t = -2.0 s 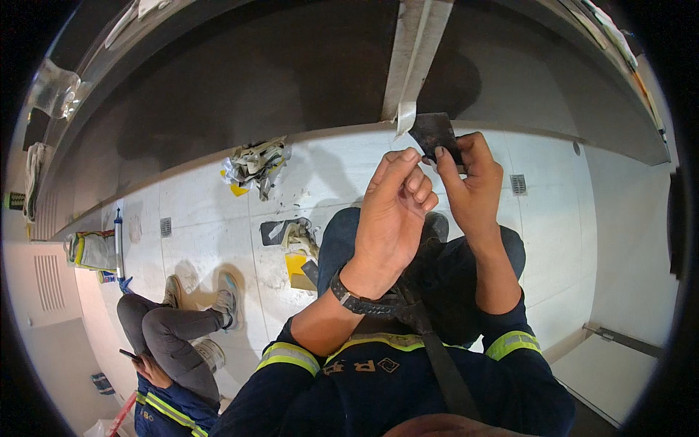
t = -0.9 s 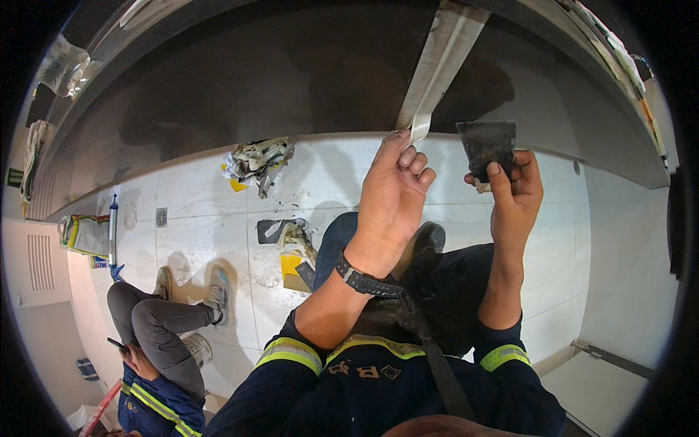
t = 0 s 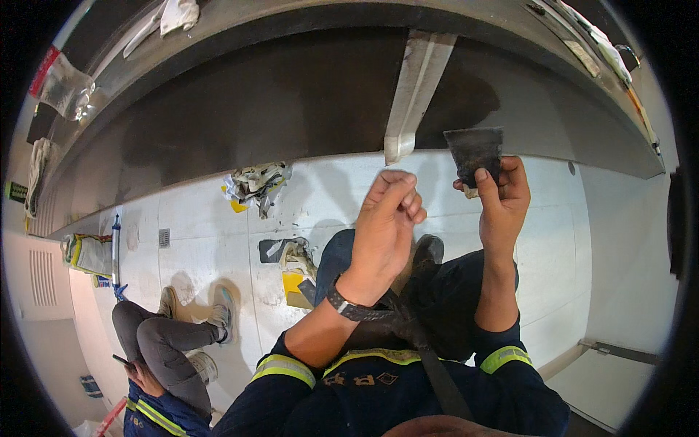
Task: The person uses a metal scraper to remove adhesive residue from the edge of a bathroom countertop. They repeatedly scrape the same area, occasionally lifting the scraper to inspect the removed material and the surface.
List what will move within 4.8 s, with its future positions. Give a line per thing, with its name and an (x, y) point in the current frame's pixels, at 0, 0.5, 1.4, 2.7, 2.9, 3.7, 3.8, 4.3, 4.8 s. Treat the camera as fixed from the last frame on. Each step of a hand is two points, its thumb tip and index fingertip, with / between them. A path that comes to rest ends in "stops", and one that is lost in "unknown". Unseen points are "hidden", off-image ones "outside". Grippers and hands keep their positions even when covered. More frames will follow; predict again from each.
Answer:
dark metal scraper: (475, 156) (474, 155) (476, 159) (467, 153) (466, 152) (466, 151) (464, 150) (488, 141) (445, 190)
strip of masking tape: (414, 96) (414, 96) (410, 96) (439, 124) (441, 127) (461, 138) (462, 138) (501, 226) (316, 204)
left hand: (403, 178)/(406, 178) (382, 162)/(417, 154) (394, 158)/(409, 161) (443, 222)/(454, 244) (447, 230)/(458, 252) (461, 247)/(471, 272) (463, 249)/(471, 272) (469, 262)/(464, 277) (301, 221)/(299, 228)
right hand: (481, 168)/(485, 164) (481, 167)/(486, 162) (483, 171)/(488, 167) (476, 169)/(480, 165) (474, 170)/(478, 166) (472, 169)/(476, 163) (472, 169)/(475, 163) (493, 159)/(497, 154) (460, 200)/(464, 192)

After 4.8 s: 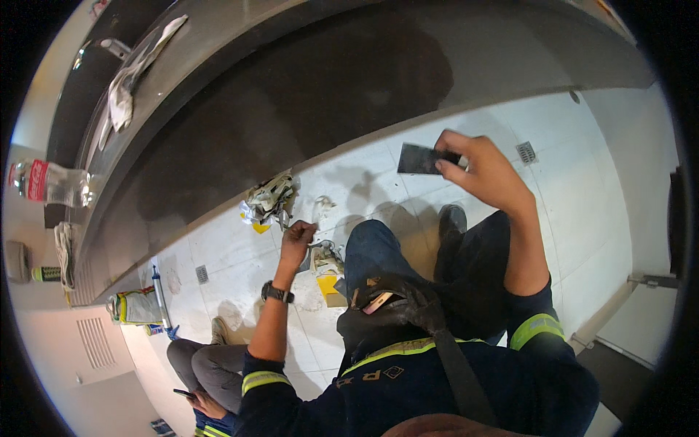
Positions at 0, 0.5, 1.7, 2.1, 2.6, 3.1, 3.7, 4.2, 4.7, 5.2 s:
dark metal scraper: (426, 161) (449, 175) (406, 166) (378, 132) (372, 124) (368, 137) (397, 162) (398, 192) (303, 142) (284, 137)
left hand: (314, 227)/(314, 233) (265, 200)/(262, 207) (258, 212)/(259, 201) (118, 211)/(91, 197) (109, 198)/(87, 178) (108, 197)/(88, 177) (109, 193)/(86, 178) (115, 191)/(92, 174) stops
right hand: (444, 167)/(447, 156) (462, 180)/(465, 170) (411, 181)/(405, 164) (388, 147)/(386, 136) (384, 138)/(386, 131) (379, 150)/(384, 146) (405, 177)/(410, 172) (407, 201)/(411, 194) (316, 170)/(303, 145) (291, 159)/(278, 139)

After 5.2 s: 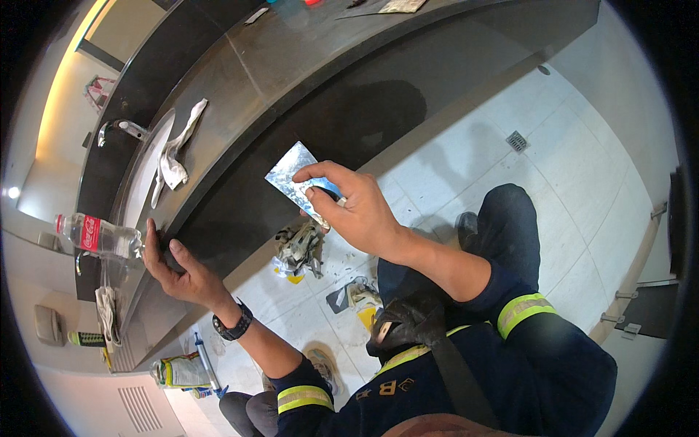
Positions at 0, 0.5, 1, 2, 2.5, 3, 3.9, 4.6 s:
dark metal scraper: (301, 180) (287, 177) (278, 175) (348, 120) (409, 135) (391, 78) (495, 33) outside
wide scraper with taped grip and putty blob: (387, 8) (387, 8) (387, 8) (387, 8) (387, 8) (387, 8) (387, 8) (386, 24)
left hand: (169, 241)/(148, 228) (169, 242)/(148, 229) (169, 244)/(149, 231) (170, 239)/(150, 227) (158, 242)/(143, 226) (135, 187)/(119, 177) (143, 204)/(124, 188) (405, 38)/(426, 31)
right hand: (310, 194)/(297, 183) (299, 192)/(287, 182) (290, 191)/(279, 181) (388, 120)/(380, 99) (433, 135)/(434, 118) (425, 64)/(402, 61) (527, 44)/(511, 30) outside

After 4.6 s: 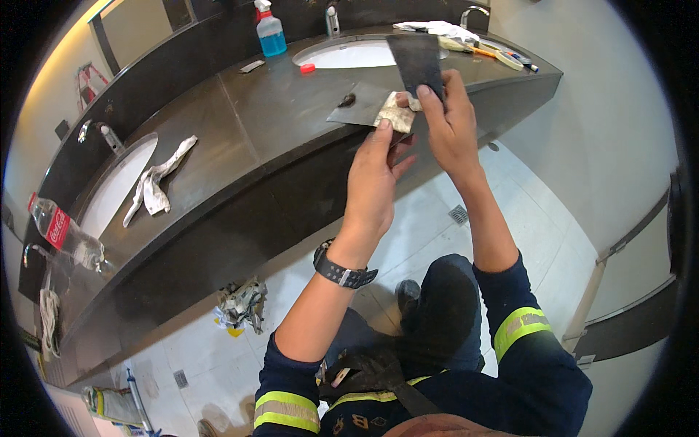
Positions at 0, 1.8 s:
wide scraper with taped grip and putty blob: (372, 108) (235, 342)
left hand: (384, 123)/(401, 117) (240, 366)/(235, 346)
right hand: (423, 86)/(427, 84) (278, 169)/(269, 116)

